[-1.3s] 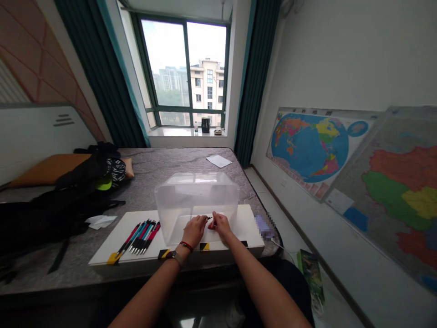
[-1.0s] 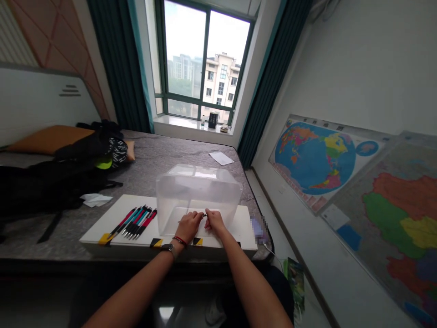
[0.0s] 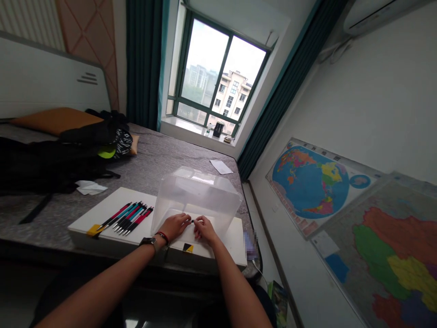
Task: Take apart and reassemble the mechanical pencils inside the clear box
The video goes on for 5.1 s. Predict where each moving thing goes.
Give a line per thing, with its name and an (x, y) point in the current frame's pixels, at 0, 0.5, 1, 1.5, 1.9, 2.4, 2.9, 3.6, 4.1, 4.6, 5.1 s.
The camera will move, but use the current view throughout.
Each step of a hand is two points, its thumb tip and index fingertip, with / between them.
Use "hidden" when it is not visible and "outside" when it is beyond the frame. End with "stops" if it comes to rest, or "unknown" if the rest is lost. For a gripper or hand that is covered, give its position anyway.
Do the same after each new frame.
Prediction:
right hand: (195, 219)/(196, 222) (196, 218)/(197, 222) (197, 219)/(197, 224) (199, 219)/(198, 223) (202, 223)/(205, 219) (196, 224)/(197, 226) stops

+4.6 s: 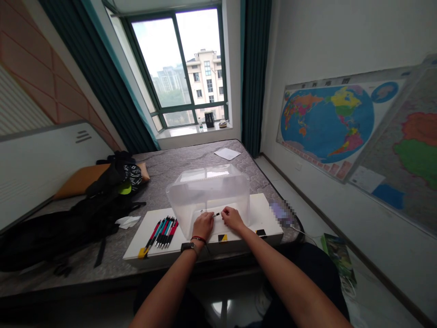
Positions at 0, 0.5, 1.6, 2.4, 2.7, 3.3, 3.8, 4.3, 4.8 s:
white mechanical pencil: (214, 216) (209, 214) (211, 214) (206, 210) (208, 213) (206, 211) (212, 212) (215, 209) (219, 210)
small metal pencil tip: hidden hidden hidden (214, 205) (210, 207) (200, 211) stops
left hand: (212, 218)/(215, 214) (208, 216)/(209, 213) (209, 217)/(212, 213) (206, 217)/(204, 208) (207, 219)/(207, 210) (205, 215)/(205, 208) (211, 215)/(213, 211) (213, 210)/(211, 208) (220, 214)/(223, 209)
right hand: (222, 213)/(223, 216) (223, 213)/(222, 216) (226, 211)/(225, 209) (209, 211)/(208, 210) (202, 211)/(202, 213) (208, 206)/(209, 209) (215, 206)/(218, 216) (224, 205)/(226, 215) (223, 205)/(225, 216)

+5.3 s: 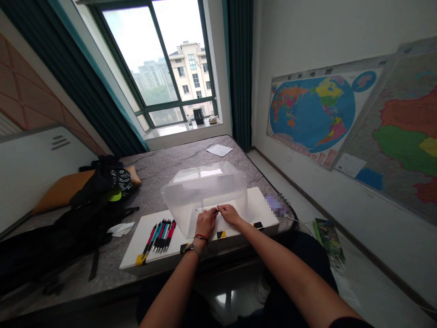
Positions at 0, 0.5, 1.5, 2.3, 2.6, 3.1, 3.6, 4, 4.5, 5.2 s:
white mechanical pencil: (214, 210) (215, 211) (215, 211) (212, 210) (208, 210) (203, 211) (205, 208) (209, 210) (213, 209) (214, 212)
left hand: (216, 214)/(217, 210) (216, 214)/(217, 211) (217, 214)/(216, 211) (213, 212)/(213, 210) (210, 212)/(211, 209) (204, 212)/(204, 208) (205, 211)/(205, 207) (211, 213)/(211, 209) (212, 212)/(211, 211) (214, 213)/(212, 213)
right hand: (218, 206)/(219, 215) (218, 207)/(219, 214) (220, 205)/(221, 214) (222, 204)/(222, 205) (213, 211)/(210, 211) (193, 210)/(192, 211) (212, 199)/(212, 205) (212, 206)/(217, 213) (217, 203)/(220, 209) (215, 206)/(220, 210)

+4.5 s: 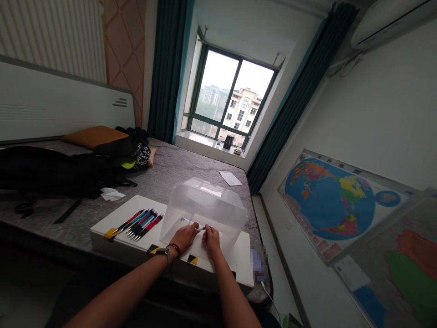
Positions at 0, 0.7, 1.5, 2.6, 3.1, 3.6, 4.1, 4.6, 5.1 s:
right hand: (207, 225)/(206, 233) (204, 227)/(206, 233) (206, 227)/(206, 229) (204, 226)/(203, 231) (204, 230)/(207, 223) (204, 229)/(207, 225) (205, 228)/(205, 229) (212, 225)/(212, 225) (209, 226)/(210, 225)

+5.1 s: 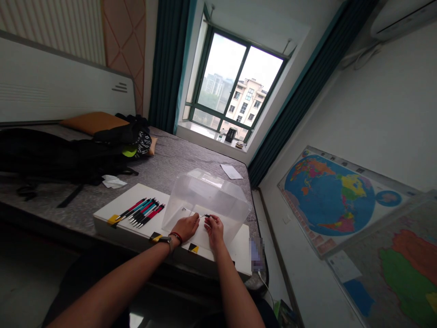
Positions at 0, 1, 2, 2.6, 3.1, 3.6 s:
white mechanical pencil: (200, 217) (190, 213) (199, 217) (195, 217) hidden hidden
black pencil grip sleeve: (207, 216) (181, 208) stops
right hand: (211, 217)/(212, 216) (189, 214)/(189, 212) (205, 213)/(205, 216) (191, 204)/(189, 204) (187, 204)/(185, 204) (178, 217)/(176, 218)

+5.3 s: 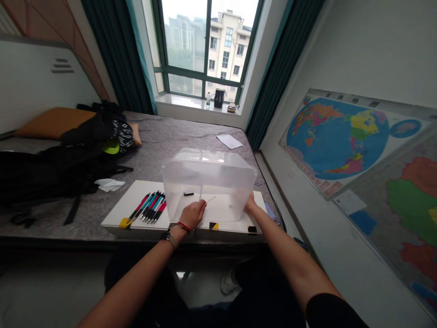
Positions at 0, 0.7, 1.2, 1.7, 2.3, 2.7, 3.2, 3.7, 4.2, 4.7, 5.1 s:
white mechanical pencil: (208, 201) (207, 204) (208, 205) (207, 204) (202, 203) (200, 200) (195, 200) (200, 198) stops
left hand: (205, 205)/(204, 206) (206, 207)/(205, 209) (205, 209)/(204, 210) (205, 209)/(205, 209) (201, 204)/(203, 207) (201, 204)/(202, 207) (191, 198)/(198, 203) (198, 196)/(200, 195) (200, 197)/(198, 197) (193, 196)/(192, 196) (197, 201)/(191, 197)

